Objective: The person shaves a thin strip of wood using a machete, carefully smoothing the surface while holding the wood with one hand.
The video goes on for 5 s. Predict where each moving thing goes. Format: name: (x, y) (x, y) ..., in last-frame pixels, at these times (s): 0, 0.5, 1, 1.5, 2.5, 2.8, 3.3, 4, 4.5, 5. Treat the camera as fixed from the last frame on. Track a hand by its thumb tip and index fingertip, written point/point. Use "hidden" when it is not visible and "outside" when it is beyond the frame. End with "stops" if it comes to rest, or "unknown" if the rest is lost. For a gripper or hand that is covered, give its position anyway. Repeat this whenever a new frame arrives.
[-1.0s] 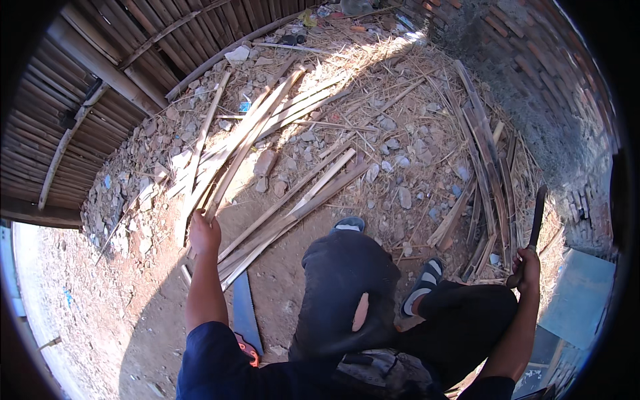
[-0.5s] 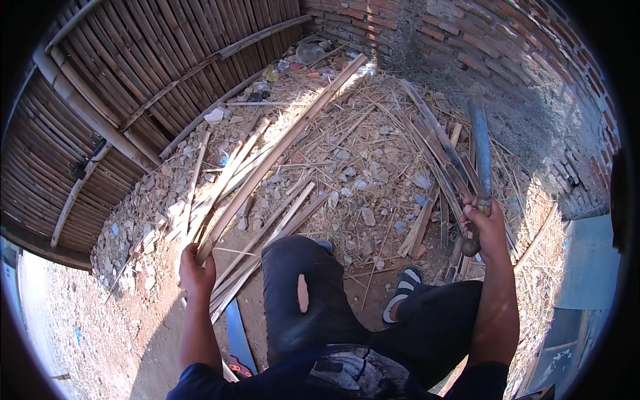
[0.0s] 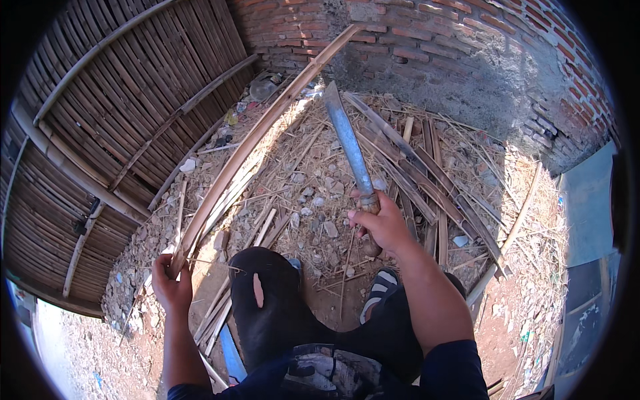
long pale bamboo strip: (255, 135) (399, 157) (455, 154) (372, 86) (227, 173) (221, 189) (221, 191) (220, 185) (237, 183) (224, 188)
machete with wooden handle: (356, 163) (441, 170) (477, 161) (390, 145) (360, 178) (357, 184) (360, 186) (330, 183) (334, 236) (329, 242)
left hand: (186, 261)/(173, 255) (305, 229)/(289, 211) (359, 243)/(346, 220) (305, 46)/(298, 57) (137, 159)/(175, 136) (133, 158)/(160, 151) (132, 166)/(167, 150) (136, 159)/(168, 151) (159, 151)/(196, 149) (151, 150)/(168, 149)
right hand: (355, 212)/(358, 195) (413, 191)/(416, 186) (435, 173)/(443, 174) (378, 198)/(384, 188) (364, 213)/(377, 202) (360, 216)/(370, 208) (359, 218)/(371, 206) (321, 216)/(332, 213) (338, 260)/(346, 255) (332, 260)/(337, 259)

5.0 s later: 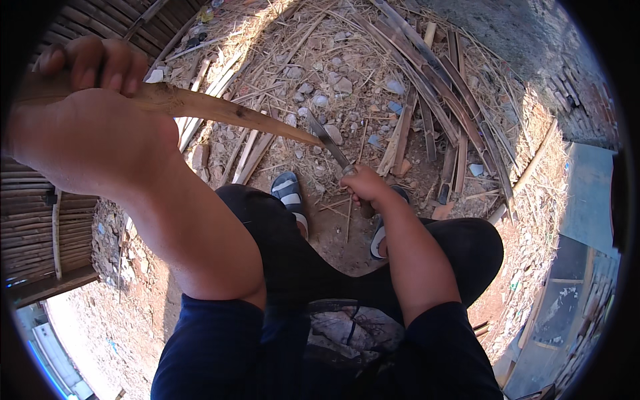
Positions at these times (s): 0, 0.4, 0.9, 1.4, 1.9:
machete with wooden handle: (338, 156) (363, 121) (336, 129) (335, 127) (332, 147)
right hand: (343, 181)/(348, 179) (358, 150)/(364, 146) (340, 176)/(351, 166) (339, 166)/(345, 158) (343, 184)/(352, 171)

